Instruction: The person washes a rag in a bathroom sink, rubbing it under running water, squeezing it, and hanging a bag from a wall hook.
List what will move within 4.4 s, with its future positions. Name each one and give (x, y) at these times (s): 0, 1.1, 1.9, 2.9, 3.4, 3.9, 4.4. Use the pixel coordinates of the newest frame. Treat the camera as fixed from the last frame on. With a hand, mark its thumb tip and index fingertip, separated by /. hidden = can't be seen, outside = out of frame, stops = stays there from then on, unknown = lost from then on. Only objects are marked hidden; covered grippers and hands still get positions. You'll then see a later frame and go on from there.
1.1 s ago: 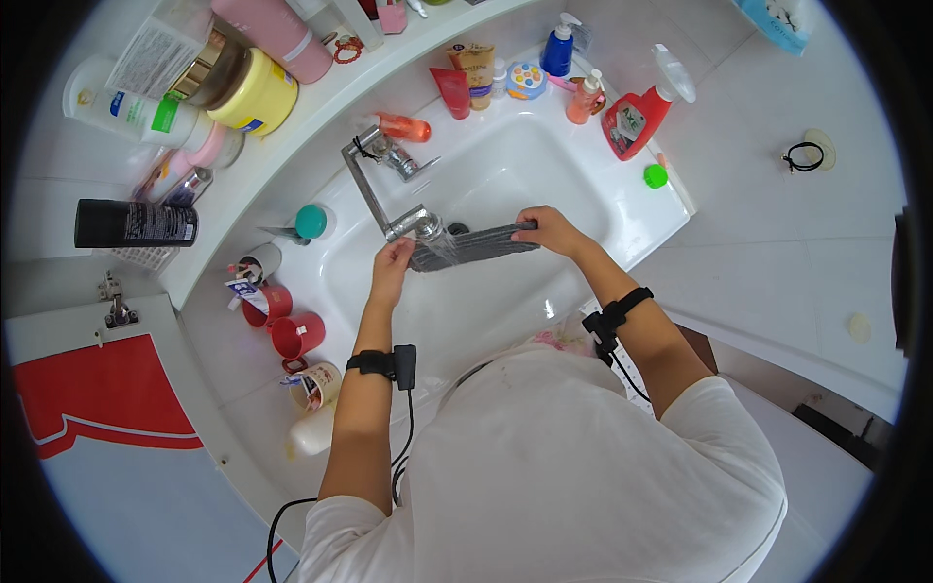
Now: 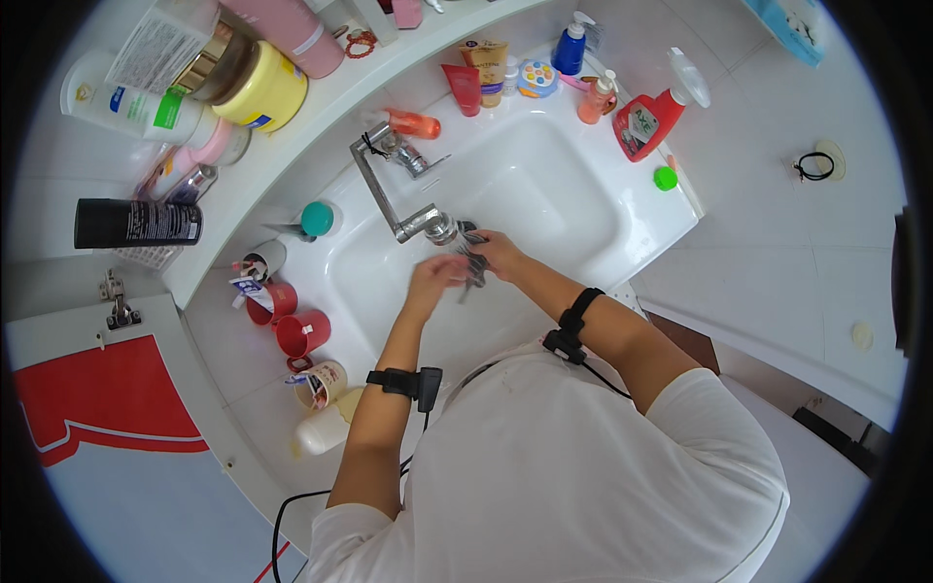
gray striped rag: (471, 259) (450, 262) (466, 269) (506, 294) (495, 298) (485, 302) (420, 165)
left hand: (464, 272)/(469, 261) (464, 266)/(458, 245) (461, 282)/(453, 259) (502, 242)/(516, 218) (452, 229)/(465, 221) (488, 304)/(486, 273) (418, 272)/(410, 258)
right hand: (467, 248)/(461, 241) (458, 251)/(448, 244) (479, 284)/(461, 262) (474, 291)/(477, 281) (464, 286)/(465, 273) (499, 310)/(480, 284) (452, 149)/(429, 132)

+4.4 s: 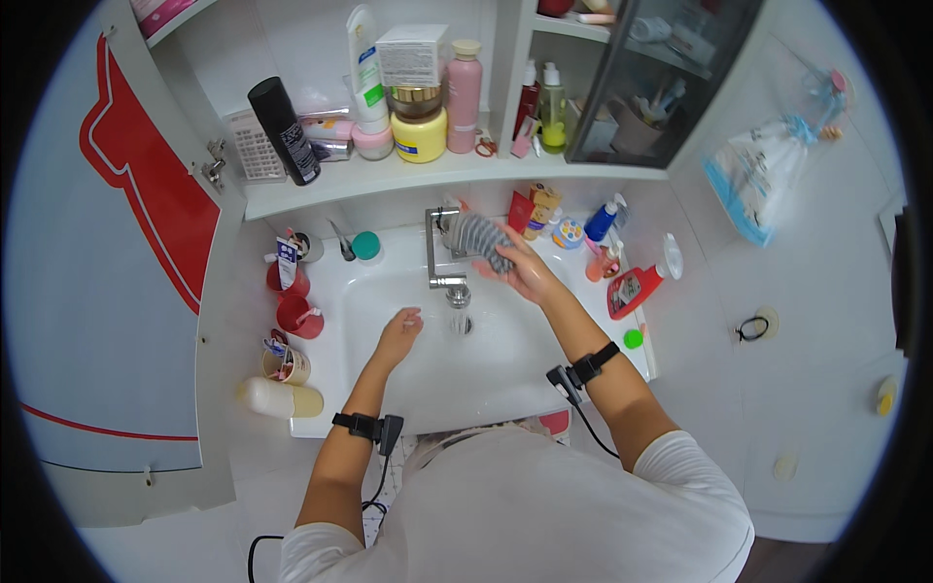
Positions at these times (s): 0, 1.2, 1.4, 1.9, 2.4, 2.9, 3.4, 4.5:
gray striped rag: (481, 239) hidden hidden (447, 200) stops
chrome swivel faucet spout: (446, 280) (450, 213) (446, 222) (450, 226) stops
left hand: (422, 324)/(420, 312) (430, 212)/(434, 219) (449, 248)/(453, 243) (471, 261)/(474, 236) (441, 300)/(456, 299) (464, 287)/(476, 284) (440, 303)/(446, 309) (365, 336)/(364, 328)
right hand: (502, 243)/(491, 227) (463, 316)/(449, 314) (463, 321)/(450, 319) (477, 295)/(458, 292) (447, 290)/(442, 289) (489, 326)/(484, 310) (468, 287)/(454, 284) (499, 242)/(487, 248)

